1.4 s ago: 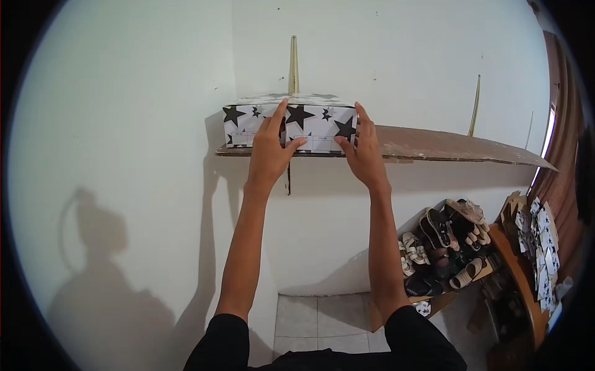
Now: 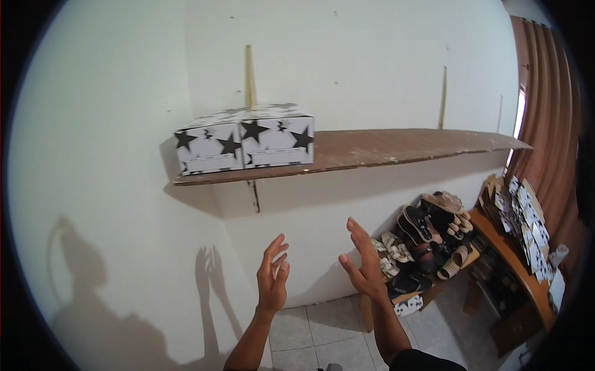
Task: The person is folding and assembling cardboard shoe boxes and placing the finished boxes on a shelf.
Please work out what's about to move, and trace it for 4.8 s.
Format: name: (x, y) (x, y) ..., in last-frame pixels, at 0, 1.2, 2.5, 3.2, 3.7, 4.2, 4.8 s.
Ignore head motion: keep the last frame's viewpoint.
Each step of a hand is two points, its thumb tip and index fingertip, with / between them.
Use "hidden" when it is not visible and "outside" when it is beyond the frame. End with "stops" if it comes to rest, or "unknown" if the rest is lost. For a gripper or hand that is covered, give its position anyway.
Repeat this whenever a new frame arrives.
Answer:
foldable star-patterned cardboard shoe box: hidden (537, 225) (537, 225) (537, 225) (536, 225) (538, 228) (552, 228)
left hand: (286, 263)/(279, 237) (508, 291)/(508, 285) (536, 236)/(534, 234) (531, 226)/(529, 224) (527, 226)/(525, 215) (529, 215)/(527, 213) (547, 215)/(547, 214)
right hand: (340, 257)/(351, 225) (520, 323)/(526, 319) (547, 257)/(549, 255) (543, 245)/(544, 244) (542, 244)/(546, 245) (545, 249)/(547, 252) (563, 247)/(558, 249)

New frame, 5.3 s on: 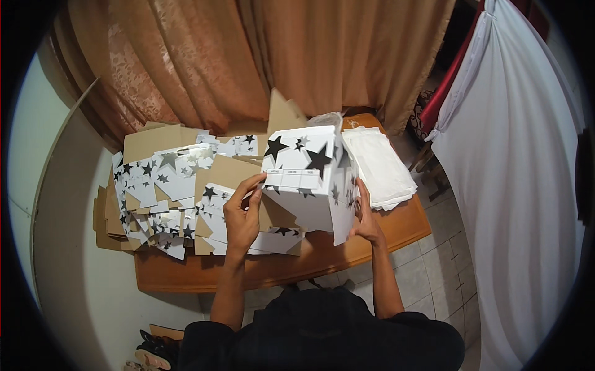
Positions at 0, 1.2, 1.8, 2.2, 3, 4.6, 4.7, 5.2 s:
foldable star-patterned cardboard shoe box: (307, 181) (359, 217) (357, 217) (357, 215) (355, 215) (349, 222) stops
left hand: (259, 190)/(260, 172) (335, 227)/(332, 222) (337, 214)/(327, 202) (359, 216)/(331, 195) (348, 223)/(325, 199) (352, 231)/(334, 211) (353, 231)/(335, 210) (352, 224)/(333, 207)
right hand: (347, 240)/(361, 179) (391, 222)/(392, 222) (384, 228)/(383, 200) (379, 230)/(376, 199) (376, 225)/(374, 195) (358, 206)/(353, 182) (358, 204)/(355, 175) (361, 243)/(355, 209)

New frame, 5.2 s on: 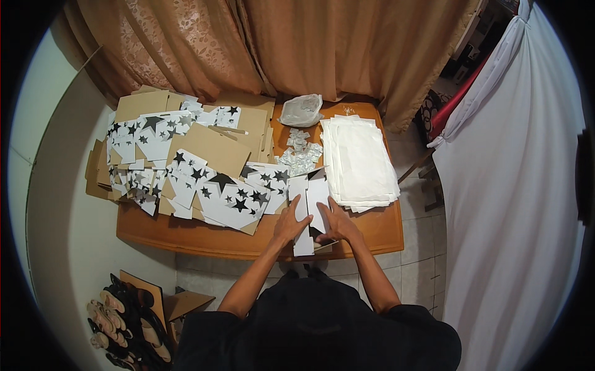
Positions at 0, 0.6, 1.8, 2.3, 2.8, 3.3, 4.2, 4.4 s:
left hand: (312, 218)/(298, 195) (316, 221)/(301, 196) (310, 210)/(297, 192) (311, 228)/(316, 209) (311, 229)/(315, 219) (314, 229)/(316, 219) (316, 229)/(317, 206) (316, 229)/(318, 204)
right hand: (318, 240)/(321, 203) (316, 251)/(321, 215) (332, 256)/(332, 250) (330, 232)/(334, 227) (323, 228)/(331, 225) (325, 226)/(337, 220) (331, 201)/(339, 198) (331, 181)/(340, 178)

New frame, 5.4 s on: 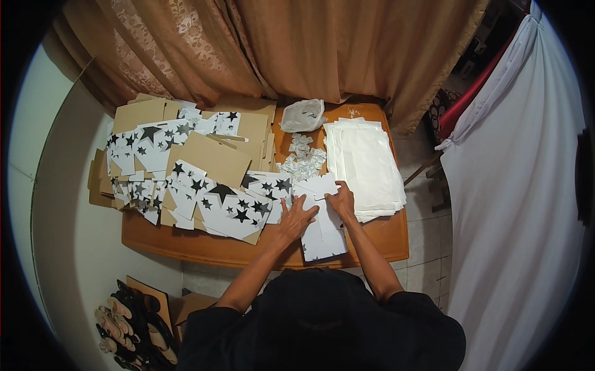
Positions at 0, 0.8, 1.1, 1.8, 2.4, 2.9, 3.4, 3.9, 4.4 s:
foldable star-patterned cardboard shoe box: (319, 218) (318, 218) (321, 206) (309, 196) (307, 208) (307, 208) (303, 206) (293, 203) (303, 206)
left hand: (314, 219)/(316, 209) (312, 220)/(291, 203) (311, 203)/(292, 188) (294, 220)/(277, 194) (293, 248)/(277, 219) (296, 249)/(293, 230) (273, 237)/(276, 225) (250, 200)/(249, 196) (264, 212)/(257, 207)
right hand: (325, 196)/(337, 182) (323, 197)/(339, 198) (334, 185)/(348, 189) (321, 225)/(331, 199) (327, 244)/(325, 234) (340, 185)/(333, 170) (335, 182)/(329, 171) (331, 187)/(341, 170) (341, 205)/(345, 197)

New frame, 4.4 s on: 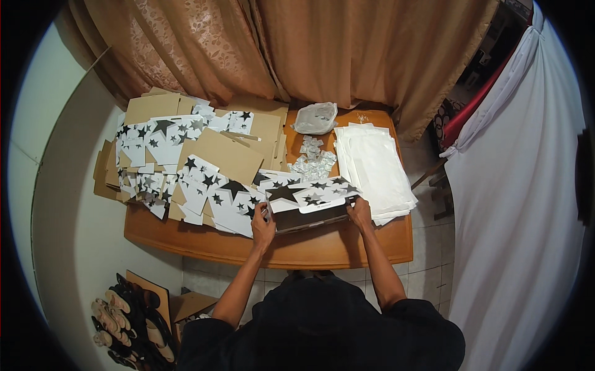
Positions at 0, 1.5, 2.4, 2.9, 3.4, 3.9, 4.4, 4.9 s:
foldable star-patterned cardboard shoe box: (311, 206) (315, 224) (314, 225) (313, 226) (315, 222) stops
left hand: (273, 211)/(266, 206) (280, 206)/(277, 201) (280, 235)/(274, 229) (281, 234)/(273, 229) (294, 259)/(292, 253) (293, 254)/(291, 254) (290, 254)/(284, 239) (316, 231)/(310, 218)
right hand: (348, 207)/(352, 199) (350, 211)/(352, 201) (345, 225)/(353, 220) (346, 227)/(354, 221) (337, 254)/(341, 249) (334, 249)/(341, 241) (336, 245)/(355, 227) (365, 233)/(378, 222)

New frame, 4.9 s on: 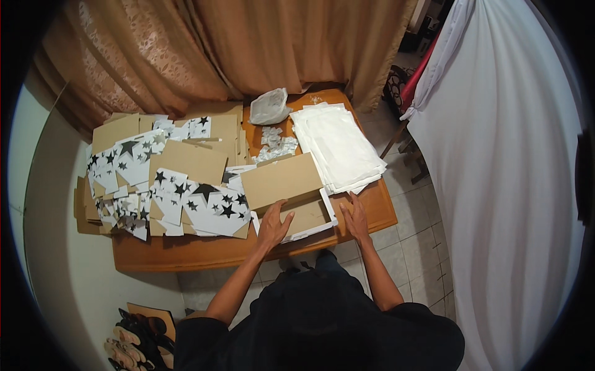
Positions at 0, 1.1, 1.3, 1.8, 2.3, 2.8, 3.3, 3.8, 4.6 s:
white tissue paper sheet: (338, 147) (339, 149) (339, 150) (341, 143) (341, 139) (322, 179) (309, 200) (293, 212) (294, 214)
left hand: (292, 213)/(285, 202) (327, 167)/(315, 163) (324, 167)/(312, 159) (324, 160)/(316, 151) (329, 169)/(321, 160) (278, 198)/(236, 184) (275, 205)/(249, 184) (248, 204)/(249, 198) (254, 223)/(250, 221)
right hand: (342, 206)/(352, 193) (361, 158)/(365, 150) (358, 161)/(363, 151) (366, 152)/(365, 149) (370, 143)/(369, 143) (342, 161)/(340, 162) (325, 190)/(323, 190) (330, 178)/(331, 178) (336, 202)/(344, 202)

